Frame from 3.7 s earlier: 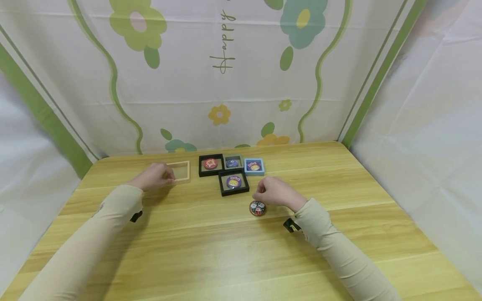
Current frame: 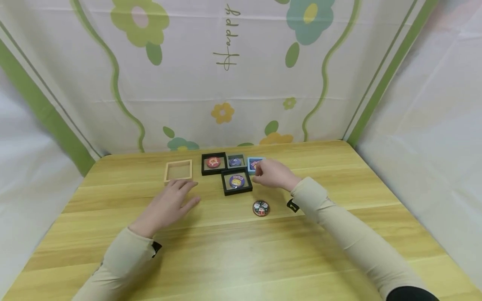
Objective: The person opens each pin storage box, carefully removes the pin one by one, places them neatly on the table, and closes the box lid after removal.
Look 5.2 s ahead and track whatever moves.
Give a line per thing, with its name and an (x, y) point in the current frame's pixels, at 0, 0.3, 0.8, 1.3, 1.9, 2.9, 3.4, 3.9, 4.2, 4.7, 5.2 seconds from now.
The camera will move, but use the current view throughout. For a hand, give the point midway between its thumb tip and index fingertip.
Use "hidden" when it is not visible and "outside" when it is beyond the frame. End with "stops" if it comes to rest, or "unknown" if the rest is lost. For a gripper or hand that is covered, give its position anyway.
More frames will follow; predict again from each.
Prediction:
left hand: (197, 192) (198, 196) (197, 199) (196, 200) stops
right hand: (255, 181) (247, 176) (235, 180) (229, 182) (230, 186) (229, 184) (230, 183) (231, 183) (231, 182) (233, 179) (237, 177)

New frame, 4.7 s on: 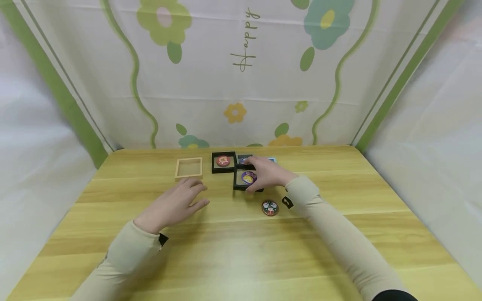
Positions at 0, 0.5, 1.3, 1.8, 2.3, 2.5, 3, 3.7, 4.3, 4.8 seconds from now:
black square display box: (249, 179) (252, 174) (250, 184) (241, 190) (236, 193) (236, 195) (233, 192) (225, 181) stops
purple round pin with yellow cartoon face: (249, 178) (254, 174) (251, 185) (242, 190) (237, 193) (237, 195) (233, 192) (226, 181) stops
left hand: (207, 196) (206, 197) (217, 199) (226, 198) (228, 198) (226, 196) (223, 194) (218, 185) stops
right hand: (245, 177) (249, 175) (247, 186) (238, 192) (233, 194) (232, 197) (232, 192) (233, 185) stops

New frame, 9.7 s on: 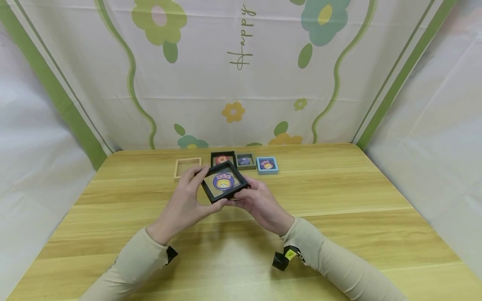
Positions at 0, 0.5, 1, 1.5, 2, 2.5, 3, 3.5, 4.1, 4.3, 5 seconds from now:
black square display box: (224, 182) (225, 183) (226, 185) (227, 186) (228, 186) (228, 187) (229, 188) stops
purple round pin with yellow cartoon face: (224, 182) (225, 183) (226, 185) (227, 187) (228, 187) (228, 187) (229, 189) stops

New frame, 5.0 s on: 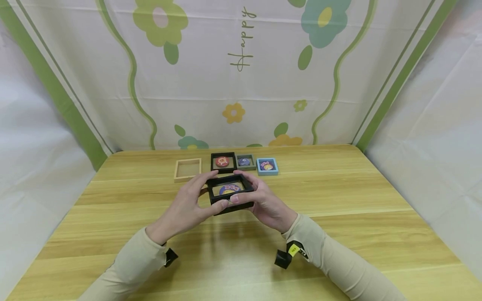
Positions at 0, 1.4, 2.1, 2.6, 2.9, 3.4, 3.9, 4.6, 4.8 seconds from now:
left hand: (223, 188) (221, 185) (222, 188) (223, 189) (222, 188) (225, 192) (230, 197) stops
right hand: (232, 185) (236, 181) (239, 179) (239, 177) (239, 176) (240, 176) (238, 179) stops

